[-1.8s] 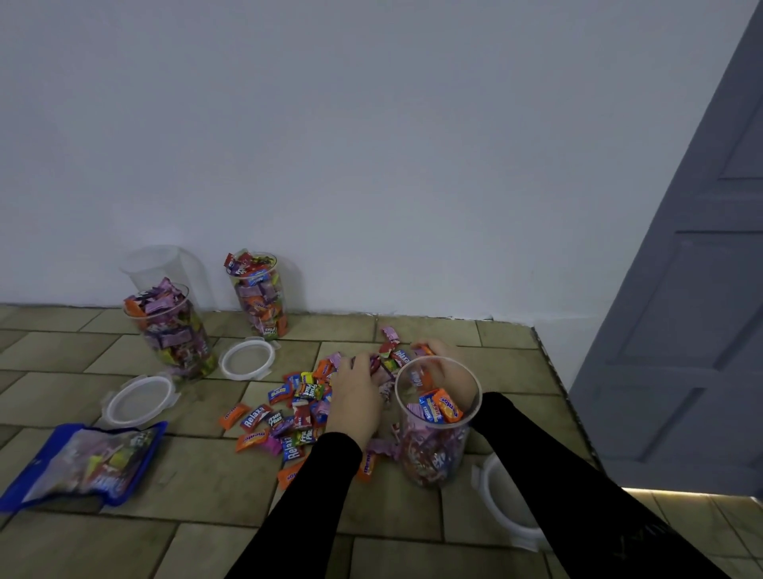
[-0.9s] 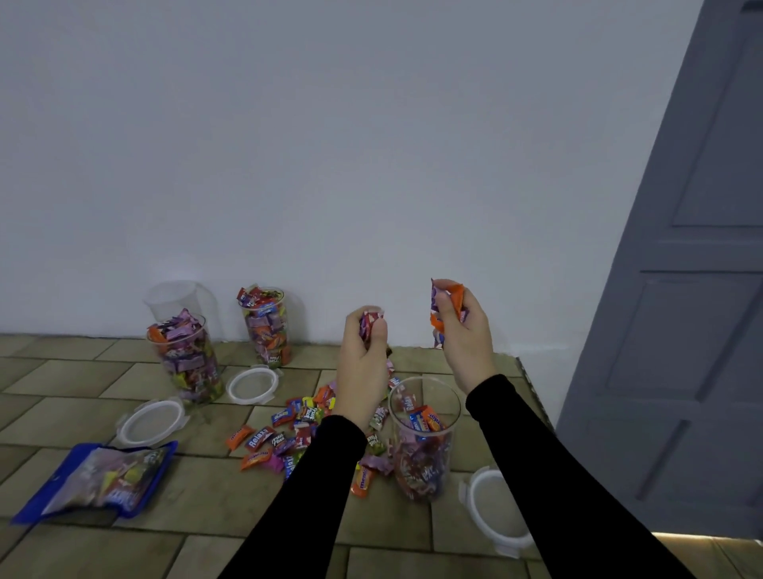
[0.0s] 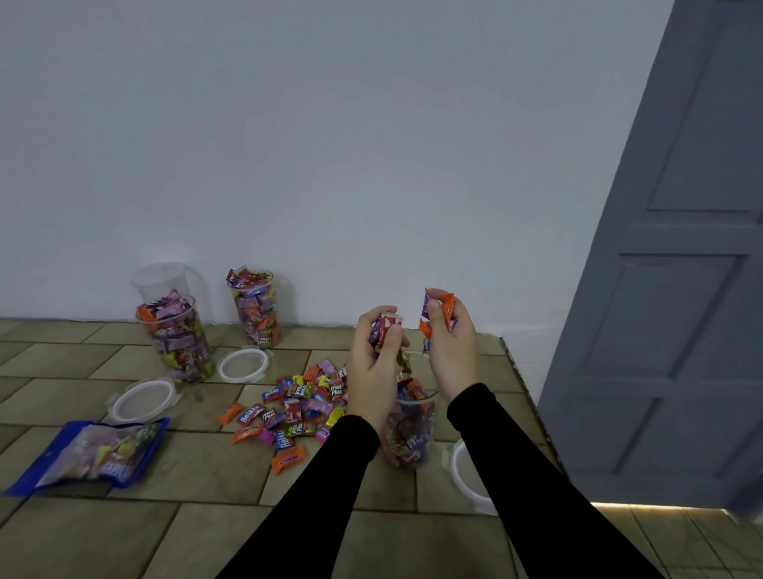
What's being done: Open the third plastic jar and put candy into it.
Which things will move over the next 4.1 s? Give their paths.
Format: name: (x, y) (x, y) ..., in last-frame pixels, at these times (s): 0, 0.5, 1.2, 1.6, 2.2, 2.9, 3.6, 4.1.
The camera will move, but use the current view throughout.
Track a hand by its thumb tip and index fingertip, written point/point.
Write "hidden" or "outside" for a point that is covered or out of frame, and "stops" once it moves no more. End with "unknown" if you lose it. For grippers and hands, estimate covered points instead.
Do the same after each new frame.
handful of red and pink candies: (385, 333) (408, 387) hidden hidden hidden hidden hidden hidden
handful of orange and purple candies: (436, 316) (435, 317) (429, 316) (425, 328) (410, 375) hidden hidden hidden
handful of red and green candies: hidden hidden hidden hidden hidden hidden (377, 352) (372, 367)
left hand: (395, 324)/(399, 311) (397, 334)/(404, 323) (368, 336)/(407, 350) (371, 339)/(408, 352) (371, 337)/(406, 352) (369, 357)/(378, 362) (372, 377)/(357, 352) (359, 373)/(355, 364)
right hand: (433, 300)/(425, 292) (432, 299)/(423, 293) (423, 312)/(418, 300) (421, 322)/(413, 320) (415, 321)/(391, 309) (430, 326)/(419, 319) (368, 364)/(363, 346) (364, 357)/(371, 358)

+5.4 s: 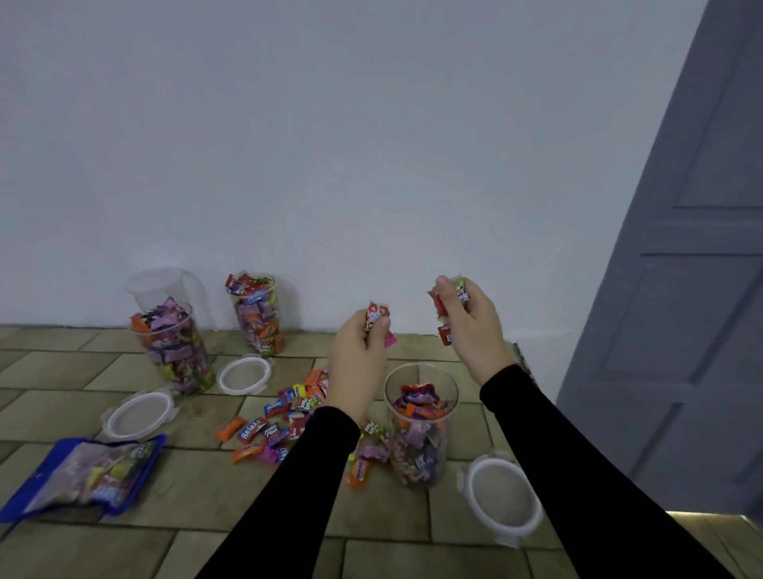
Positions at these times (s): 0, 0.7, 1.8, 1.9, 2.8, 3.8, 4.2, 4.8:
handful of red and pink candies: (378, 322) (392, 334) hidden hidden hidden hidden hidden hidden
handful of red and green candies: (448, 307) (447, 331) (444, 336) (442, 337) (417, 386) hidden hidden hidden
left hand: (383, 313)/(390, 317) (396, 320)/(404, 319) (377, 342)/(420, 354) (382, 341)/(423, 354) (377, 355)/(422, 368) (371, 358)/(421, 380) (378, 416)/(355, 382) (355, 386)/(340, 367)
right hand: (441, 277)/(433, 300) (447, 294)/(438, 318) (430, 311)/(435, 325) (426, 318)/(434, 323) (411, 327)/(407, 338) (401, 328)/(404, 334) (420, 388)/(416, 385) (360, 387)/(353, 370)

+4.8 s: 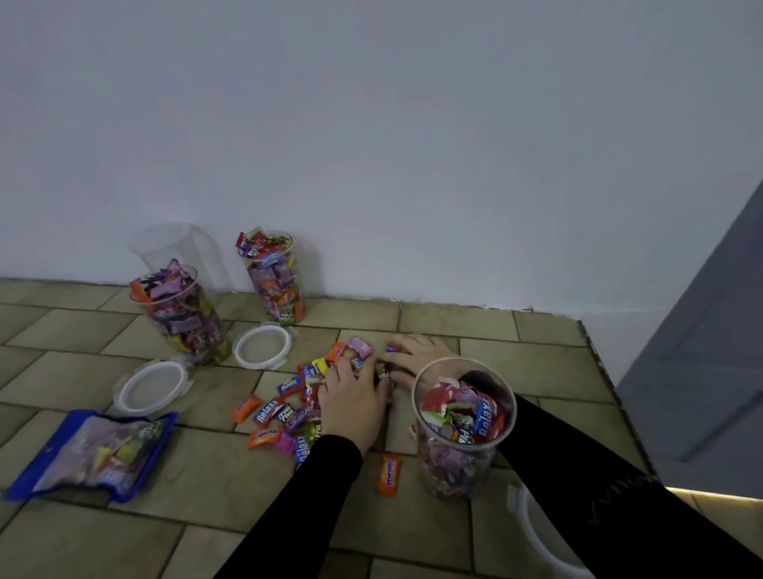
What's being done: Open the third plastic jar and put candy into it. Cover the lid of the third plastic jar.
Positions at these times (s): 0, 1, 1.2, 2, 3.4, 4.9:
handful of yellow and green candies: (366, 376) (378, 377) (377, 370) (421, 303) (447, 407) hidden
handful of pink and red candies: hidden hidden (430, 359) (494, 285) hidden hidden
left hand: (385, 374)/(368, 350) (380, 382)/(372, 354) (375, 374)/(376, 359) (429, 297)/(430, 292) (411, 331)/(430, 289) (501, 438)/(455, 375)
right hand: (389, 373)/(382, 352) (454, 343)/(411, 337) (426, 357)/(425, 353) (499, 232)/(480, 257) (487, 310)/(477, 331) (501, 363)/(493, 356)

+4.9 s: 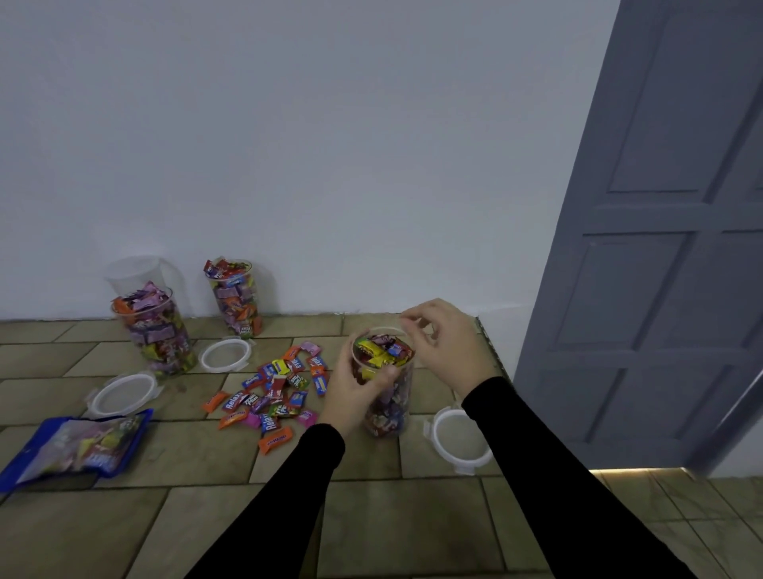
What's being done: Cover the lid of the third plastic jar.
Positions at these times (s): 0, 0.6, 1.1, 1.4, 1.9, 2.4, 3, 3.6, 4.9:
clear plastic jar with candy: (383, 380) (386, 385) (358, 379) (286, 360) (50, 349) (11, 324) (91, 326) stops
round white clip lid: (460, 437) (460, 444) (429, 420) (354, 397) (144, 383) (59, 399) stops
empty clear plastic jar: (136, 276) (136, 276) (136, 276) (136, 276) (136, 276) (136, 276) (136, 276) (136, 276) (89, 228)
round white clip lid: (131, 266) (131, 266) (131, 266) (131, 266) (131, 266) (131, 266) (131, 266) (131, 266) (103, 200)
left hand: (406, 363)/(380, 338) (423, 393)/(378, 357) (391, 393)/(348, 352) (318, 369)/(265, 324) (90, 355)/(22, 324) (39, 330)/outside (106, 328)/(76, 305) (41, 269)/(48, 261) (74, 211)/(93, 192)
right hand: (404, 319)/(400, 317) (475, 422)/(464, 406) (453, 399)/(440, 382) (378, 365)/(371, 352) (175, 357)/(184, 345) (86, 374)/(102, 365) (88, 373)/(93, 378) (77, 282)/(83, 284) (108, 200)/(140, 194)

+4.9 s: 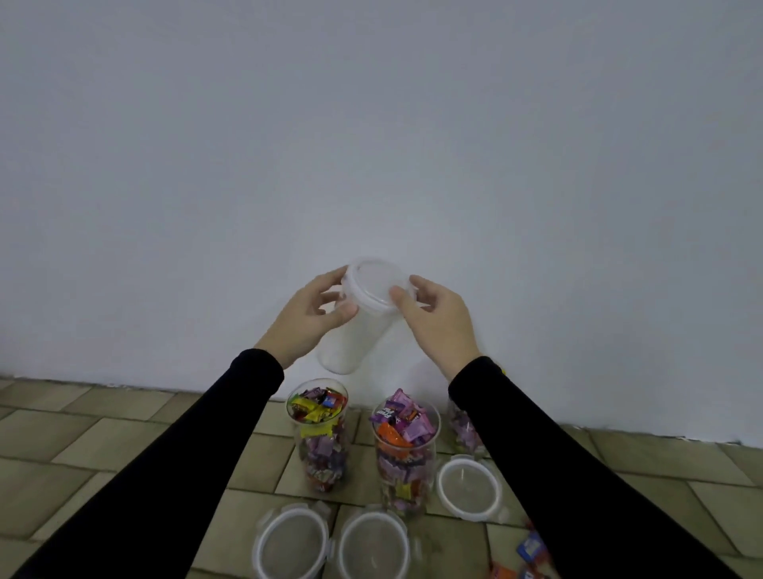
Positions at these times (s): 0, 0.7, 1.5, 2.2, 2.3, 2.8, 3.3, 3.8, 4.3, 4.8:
empty clear plastic jar: (361, 320) (573, 453) outside outside outside outside outside outside outside outside
round white clip lid: (377, 284) (599, 380) outside outside outside outside outside outside outside outside
left hand: (359, 303)/(358, 270) (598, 414)/(578, 389) outside outside outside outside outside outside outside outside
right hand: (392, 286)/(408, 274) (664, 374)/(631, 373) outside outside outside outside outside outside outside outside

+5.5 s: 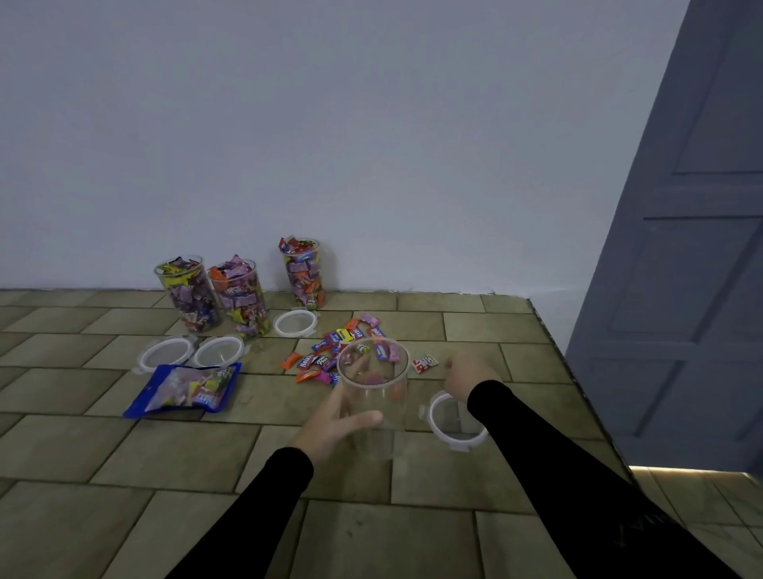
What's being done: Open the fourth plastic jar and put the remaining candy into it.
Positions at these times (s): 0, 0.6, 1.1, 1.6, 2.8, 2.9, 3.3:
handful of green and mixed candies: hidden hidden hidden (335, 334) (333, 298) (330, 288) (338, 293)
handful of orange and blue candies: hidden hidden hidden (365, 325) (395, 291) (401, 284) (404, 291)
left hand: (387, 421)/(374, 366) (356, 390)/(360, 371) (391, 379)/(374, 342) (364, 347)/(352, 318) (342, 301)/(334, 287) (340, 289)/(334, 275) (352, 291)/(344, 275)
right hand: (455, 373)/(450, 375) (425, 368)/(415, 360) (390, 362)/(382, 347) (356, 335)/(355, 315) (405, 259)/(391, 281) (414, 251)/(394, 271) (424, 248)/(398, 269)

